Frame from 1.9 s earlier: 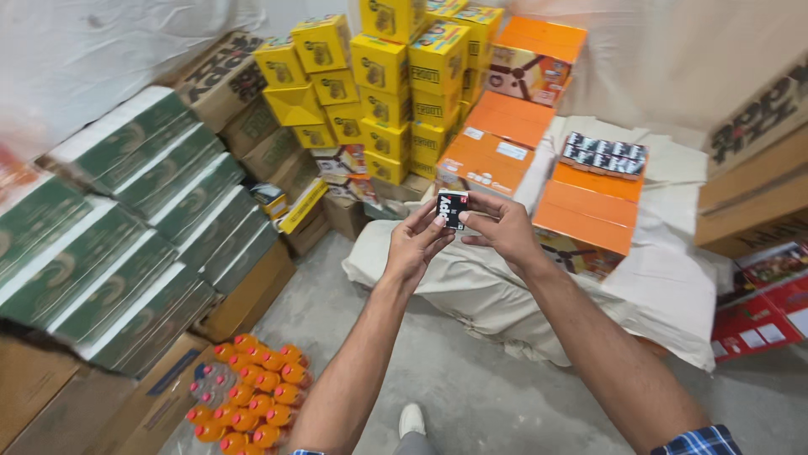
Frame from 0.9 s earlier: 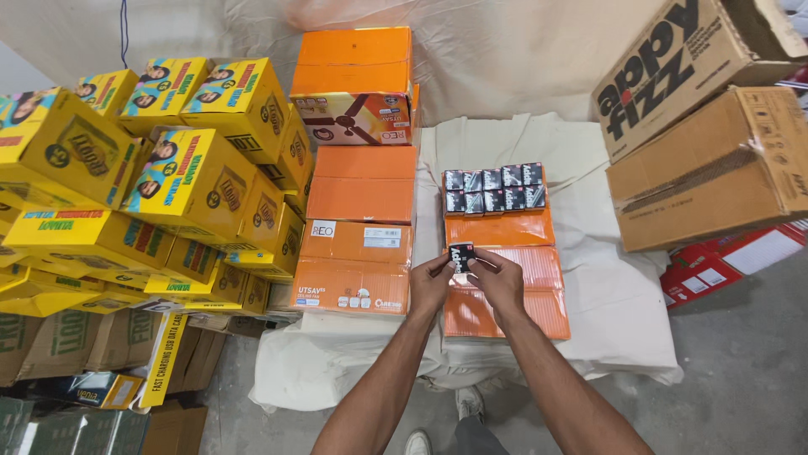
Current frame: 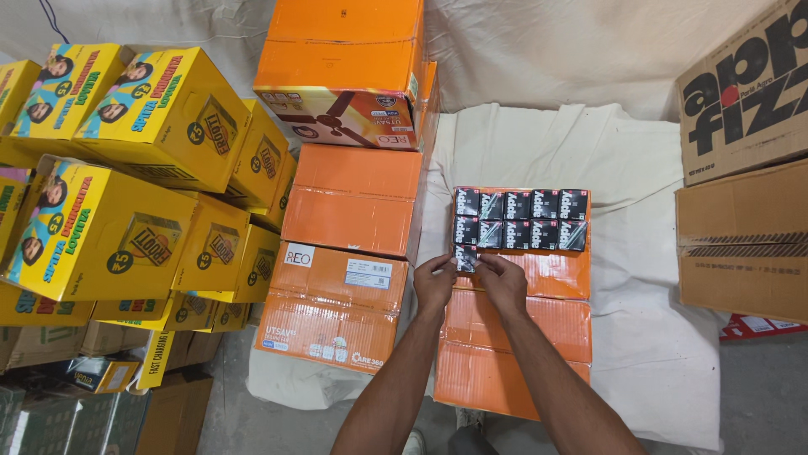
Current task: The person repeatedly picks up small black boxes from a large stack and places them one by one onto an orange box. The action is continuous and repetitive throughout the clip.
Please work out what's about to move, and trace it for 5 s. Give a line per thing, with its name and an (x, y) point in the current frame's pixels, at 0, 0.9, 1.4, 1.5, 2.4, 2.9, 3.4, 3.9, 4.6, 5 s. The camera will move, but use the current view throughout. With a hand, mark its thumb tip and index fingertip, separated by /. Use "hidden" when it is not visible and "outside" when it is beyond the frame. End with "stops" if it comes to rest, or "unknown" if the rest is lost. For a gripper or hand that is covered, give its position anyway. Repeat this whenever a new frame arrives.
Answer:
small black Appy drink carton: (466, 259) (452, 238) stops
left hand: (454, 260)/(449, 253) (212, 414)/(190, 354) outside outside unknown
right hand: (476, 265)/(480, 255) (298, 333)/(294, 279) outside outside unknown

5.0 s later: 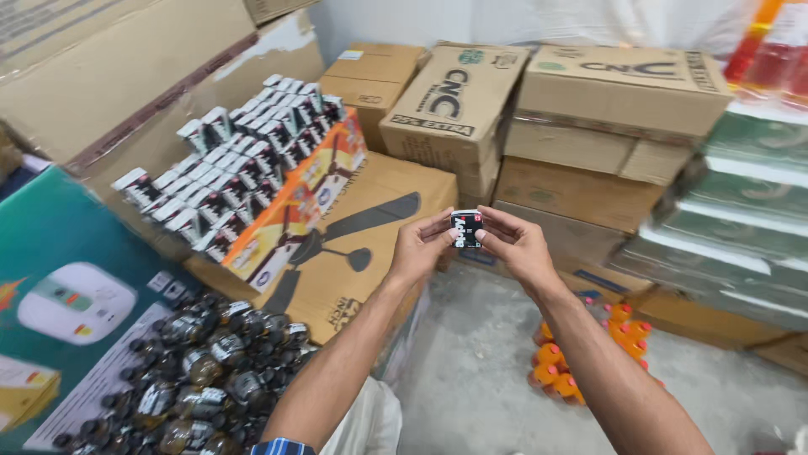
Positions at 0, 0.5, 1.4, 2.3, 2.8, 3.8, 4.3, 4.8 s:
small black Appy drink carton: (466, 229) outside hidden outside outside hidden hidden hidden
left hand: (459, 232)/(450, 206) outside unknown
right hand: (475, 236)/(481, 208) outside unknown

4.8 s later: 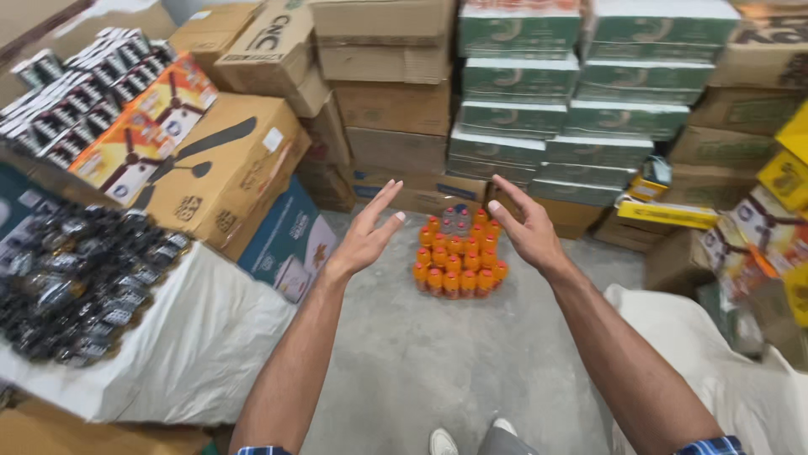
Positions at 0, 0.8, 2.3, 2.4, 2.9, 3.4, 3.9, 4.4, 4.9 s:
small black Appy drink carton: hidden outside outside outside outside (93, 127) (299, 110) (659, 241) outside
left hand: (402, 216)/(403, 183) (110, 160)/(92, 141) outside outside (3, 145)/outside (123, 146)/(110, 135) (314, 126)/(310, 106) (644, 247)/(655, 215) outside
right hand: (491, 206)/(493, 175) (162, 120)/(149, 96) outside outside (22, 141)/(0, 124) (130, 140)/(125, 117) (322, 125)/(330, 98) (659, 256)/(699, 231) outside

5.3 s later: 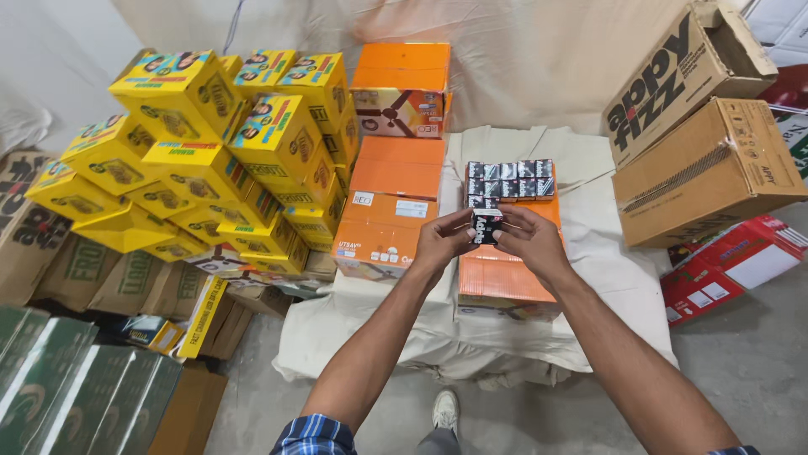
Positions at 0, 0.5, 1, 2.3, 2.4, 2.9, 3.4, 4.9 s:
small black Appy drink carton: (486, 226) (515, 198) (512, 226) (502, 212) (500, 211) (500, 211) (500, 211) hidden
left hand: (477, 233)/(470, 209) (504, 203)/(501, 194) (505, 231)/(500, 232) (502, 226)/(495, 224) (504, 227)/(498, 224) (467, 161)/(459, 144) (390, 229)/(361, 201) unknown
right hand: (493, 238)/(500, 207) (518, 203)/(528, 189) (515, 231)/(520, 223) (505, 221)/(508, 218) (510, 220)/(511, 215) (526, 149)/(515, 136) (429, 205)/(412, 179) unknown

